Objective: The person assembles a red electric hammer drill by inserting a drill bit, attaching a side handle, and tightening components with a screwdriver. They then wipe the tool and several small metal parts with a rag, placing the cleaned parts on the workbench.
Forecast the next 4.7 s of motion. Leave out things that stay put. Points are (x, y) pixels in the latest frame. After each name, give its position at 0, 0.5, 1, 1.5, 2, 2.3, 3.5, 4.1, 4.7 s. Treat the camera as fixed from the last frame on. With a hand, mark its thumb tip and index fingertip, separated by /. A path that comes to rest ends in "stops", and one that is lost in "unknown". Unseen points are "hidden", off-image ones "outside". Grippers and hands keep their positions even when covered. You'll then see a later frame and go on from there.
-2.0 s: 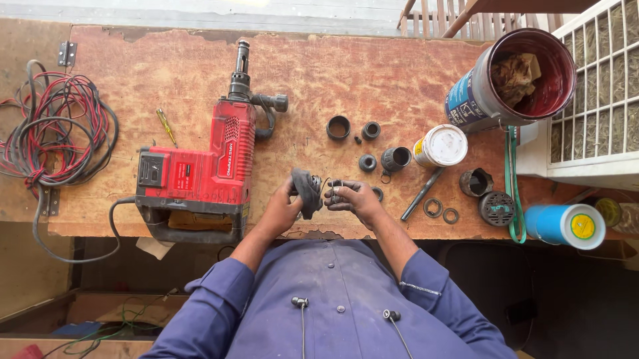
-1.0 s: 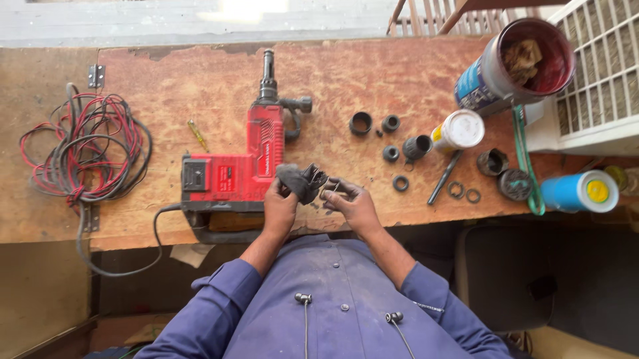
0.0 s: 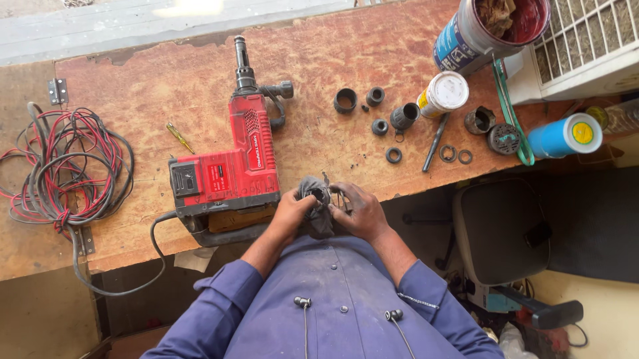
dark grey rag: (316, 204) (324, 192) (340, 178) (324, 160) (320, 158) (310, 178) (334, 158) (374, 188) (392, 167)
black notched metal ring: (339, 200) (352, 190) (361, 181) (377, 163) (391, 160) (387, 162) (395, 165) (360, 176) (367, 175)
wire coil spring: (330, 194) (337, 189) (348, 183) (294, 201) stops
left hand: (321, 194)/(326, 189) (340, 186)/(337, 179) (365, 178)/(341, 170) (327, 160)/(320, 160) (320, 164)/(302, 137) (290, 157)/(293, 156) (348, 173)/(340, 157) (364, 177)/(375, 175) (362, 174)/(366, 157)
right hand: (330, 206)/(332, 185) (339, 201)/(335, 173) (353, 193)/(350, 171) (365, 173)/(366, 149) (383, 173)/(384, 146) (384, 179)/(383, 150) (393, 180)/(393, 149) (400, 154)/(372, 155) (424, 143)/(394, 150)

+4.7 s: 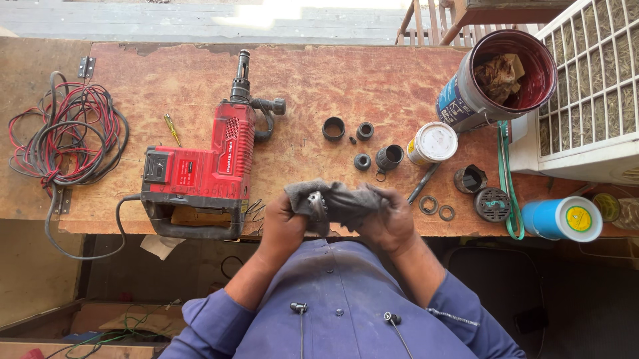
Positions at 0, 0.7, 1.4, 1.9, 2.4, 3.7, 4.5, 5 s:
dark grey rag: (341, 202) (344, 228) (330, 230) (303, 225) (293, 204) (308, 225) (347, 210) (352, 230)
black notched metal ring: (316, 204) (329, 208) (322, 204) (288, 198) (257, 185) (288, 216) hidden hidden
left hand: (311, 202)/(319, 186) (329, 214)/(329, 196) (336, 219)/(329, 195) (308, 206)/(305, 188) (256, 184)/(255, 169) (288, 202)/(289, 192) (329, 198)/(333, 203) (333, 205)/(331, 224)
right hand: (379, 186)/(348, 187) (338, 222)/(336, 210) (319, 234)/(316, 215) (298, 224)/(299, 207) (298, 206)/(296, 193) (311, 219)/(302, 198) (347, 210)/(334, 197) (354, 214)/(351, 224)

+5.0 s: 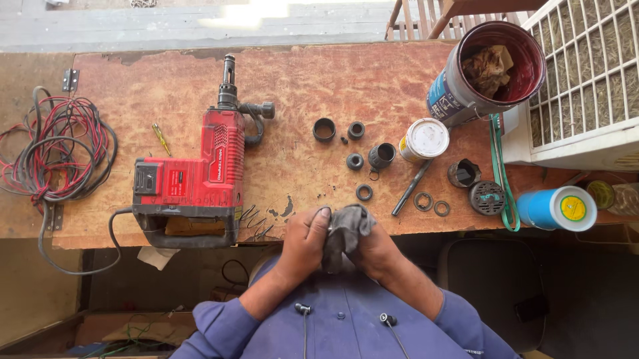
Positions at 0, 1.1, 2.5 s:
dark grey rag: (345, 233) (344, 257) (314, 213)
left hand: (326, 210)/(324, 228) (335, 230)/(324, 245) (282, 194)/(288, 187)
right hand: (347, 218)/(344, 228) (336, 251)/(329, 252) (346, 197)/(322, 202)

